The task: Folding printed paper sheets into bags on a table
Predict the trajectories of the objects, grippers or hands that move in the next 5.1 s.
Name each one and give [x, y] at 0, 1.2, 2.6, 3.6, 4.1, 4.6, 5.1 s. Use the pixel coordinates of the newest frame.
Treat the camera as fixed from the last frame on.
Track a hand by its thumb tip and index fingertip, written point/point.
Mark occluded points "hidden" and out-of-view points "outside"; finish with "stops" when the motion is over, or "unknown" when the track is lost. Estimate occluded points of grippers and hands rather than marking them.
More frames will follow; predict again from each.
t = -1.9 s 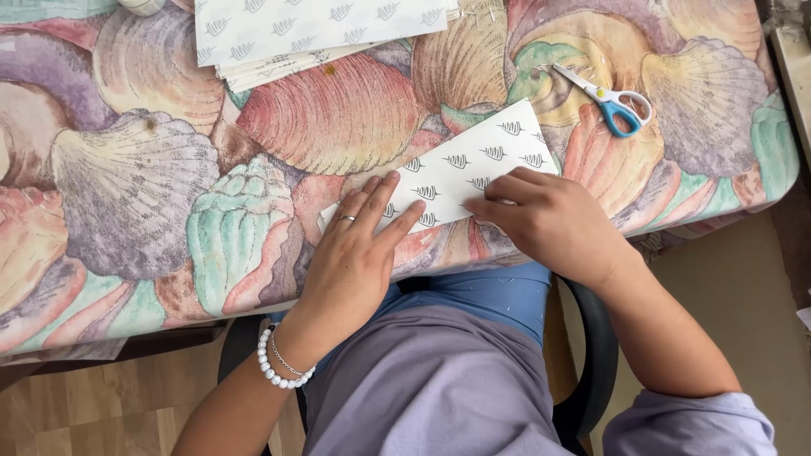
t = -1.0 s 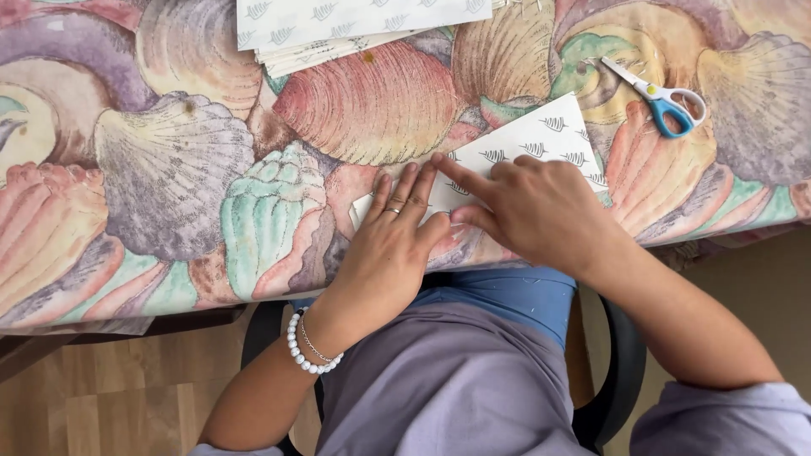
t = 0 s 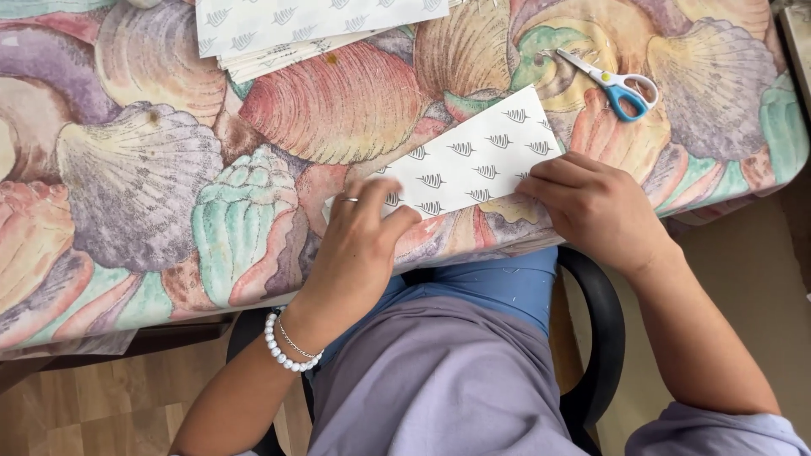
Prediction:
folded leaf-print paper bag: [459, 165] [463, 170] outside stops
bunch of printed paper sheets: [319, 19] [319, 19] outside outside outside outside [358, 150]
left hand: [379, 226]/[411, 218] [433, 190]/[427, 152] [256, 22]/outside [311, 46]/[316, 35] [308, 39]/[308, 41] outside [287, 131]/[281, 119]
right hand: [559, 188]/[521, 187] [569, 96]/[583, 58] [350, 58]/outside [346, 11]/outside [350, 14]/outside [357, 1]/outside [400, 283]/[390, 220]

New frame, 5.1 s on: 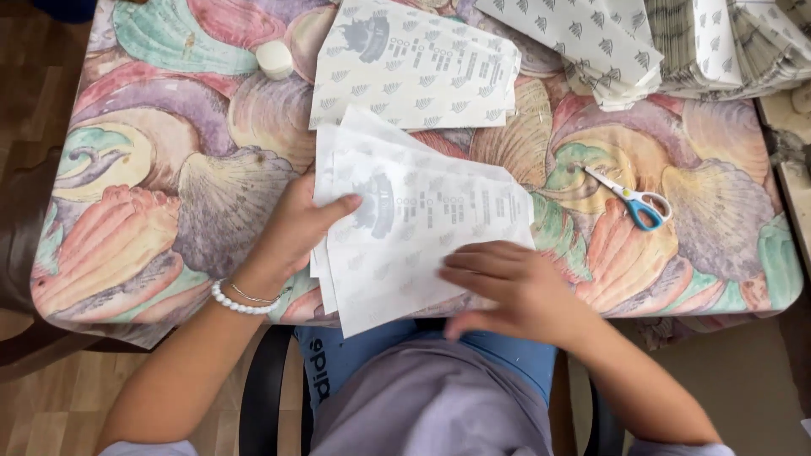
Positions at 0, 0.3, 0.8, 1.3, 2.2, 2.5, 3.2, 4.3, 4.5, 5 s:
bunch of printed paper sheets: [424, 218] [420, 219] [423, 221] [421, 221] [426, 230] [433, 226] [446, 208] [452, 208] [454, 209] [451, 226]
left hand: [370, 192]/[364, 180] [361, 199]/[360, 190] [359, 206]/[363, 193] [357, 201]/[362, 188] [363, 226]/[350, 254] [359, 224]/[351, 193] [353, 214]/[357, 194] [336, 206]/[351, 192] [344, 210]/[356, 196] [333, 225]/[351, 213]
right hand: [443, 332]/[442, 278] [462, 339]/[461, 287] [457, 254]/[461, 216] [530, 276]/[571, 206] [524, 249]/[557, 201] [540, 245]/[587, 199] [537, 237]/[621, 181] [535, 232]/[616, 180] [526, 237]/[607, 187] [530, 236]/[601, 194]

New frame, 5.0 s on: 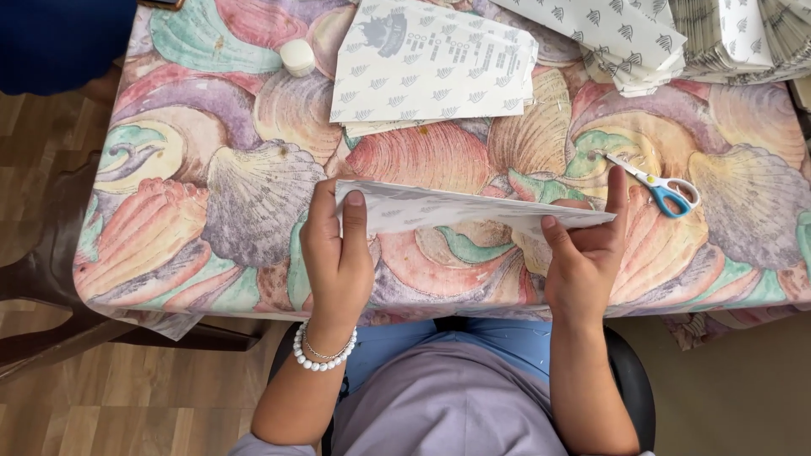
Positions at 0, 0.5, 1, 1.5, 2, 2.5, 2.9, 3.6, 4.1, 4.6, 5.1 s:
bunch of printed paper sheets: [469, 209] [469, 187] [473, 192] [472, 180] [465, 189] [479, 248] [474, 248] stops
left hand: [352, 202]/[370, 192] [367, 191]/[380, 176] [361, 186]/[374, 172] [375, 187]/[377, 189] [373, 193]/[378, 193] [381, 225]/[361, 187] [401, 179]/[409, 169] [390, 167]/[392, 181] [403, 175]/[402, 183] [405, 177]/[402, 185] [358, 161]/[380, 153]
right hand: [550, 221]/[623, 176] [538, 222]/[596, 175] [551, 221]/[620, 169] [592, 194]/[687, 133] [524, 157]/[516, 151] [484, 179]/[476, 184] [468, 177]/[465, 175] [472, 189]/[467, 187] [469, 194]/[458, 192] [463, 190]/[443, 190] [469, 193]/[441, 193]

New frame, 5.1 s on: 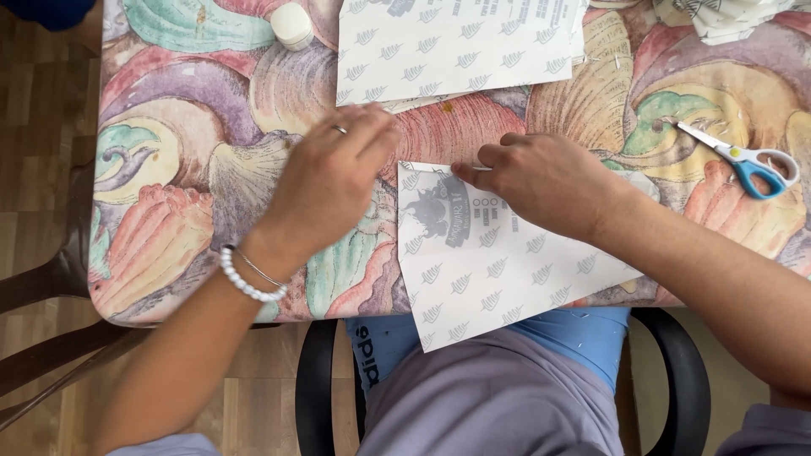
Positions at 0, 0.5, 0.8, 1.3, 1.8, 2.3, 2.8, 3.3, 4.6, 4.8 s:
bunch of printed paper sheets: [509, 247] [517, 248] [521, 250] [518, 251] [516, 250] [514, 250] [519, 249] [519, 248] [534, 251] [532, 251]
left hand: [373, 153]/[398, 140] [442, 198]/[463, 160] [439, 198]/[470, 158] [438, 204]/[484, 166] [438, 207]/[481, 169] [464, 201]/[495, 166] [480, 206]/[514, 168] [489, 208]/[524, 170] [533, 195]/[575, 159] [540, 203]/[568, 166]
right hand: [506, 179]/[472, 178] [564, 170]/[545, 166] [595, 170]/[578, 178] [606, 187]/[550, 173] [596, 182]/[526, 160] [597, 189]/[555, 180] [609, 183]/[592, 193] [614, 189]/[557, 171] [620, 188]/[608, 174] [633, 186]/[614, 180]

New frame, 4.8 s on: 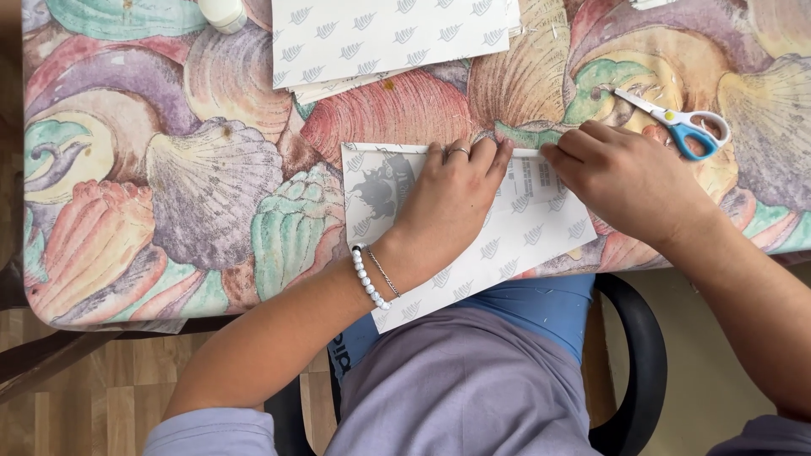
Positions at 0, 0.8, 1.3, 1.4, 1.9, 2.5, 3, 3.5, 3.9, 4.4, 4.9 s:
bunch of printed paper sheets: [482, 228] [483, 229] [485, 232] [487, 229] [488, 234] [465, 227] [465, 228] [514, 200] [560, 159] [551, 226] [476, 226]
left hand: [484, 180]/[509, 141] [487, 187]/[507, 145] [480, 188]/[513, 150] [486, 186]/[518, 146] [484, 188]/[523, 151] [490, 150]/[517, 141] [500, 154]/[519, 135] [497, 144]/[498, 143] [441, 193]/[454, 178] [350, 302]/[289, 162] [372, 190]/[376, 187]
right hand: [574, 158]/[556, 153] [587, 157]/[535, 145] [592, 163]/[580, 163] [620, 149]/[617, 161] [623, 156]/[564, 152] [667, 181]/[649, 128] [666, 188]/[672, 117] [715, 182]/[737, 93] [555, 199]/[592, 163] [593, 210]/[549, 97] [464, 181]/[425, 97]

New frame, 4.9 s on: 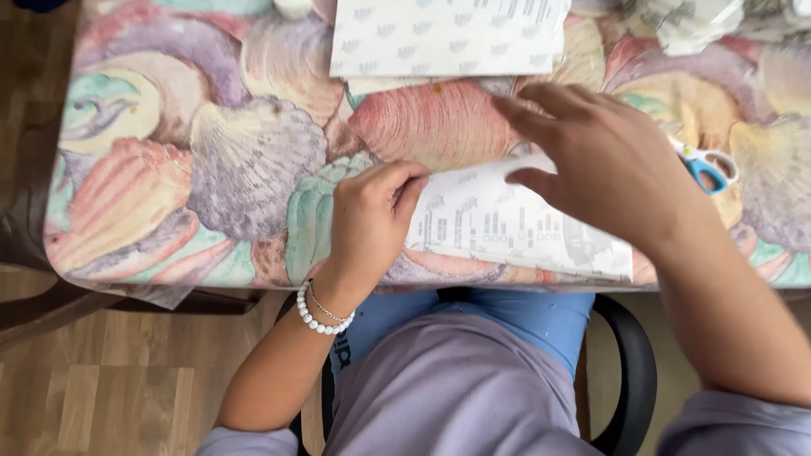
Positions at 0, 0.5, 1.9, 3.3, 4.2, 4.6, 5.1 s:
bunch of printed paper sheets: [520, 222] [531, 214] [530, 228] stops
left hand: [423, 177]/[428, 175] [416, 219]/[423, 216] [421, 255]/[420, 255] [415, 259]/[422, 260] [404, 263]/[435, 255] [409, 262]/[429, 263] [414, 265]/[429, 263]
right hand: [514, 178]/[491, 96] [454, 288]/[454, 264] [522, 261]/[517, 259] [572, 262]/[568, 260] [562, 265]/[566, 260] [461, 250]/[459, 208] [622, 199]/[627, 181]

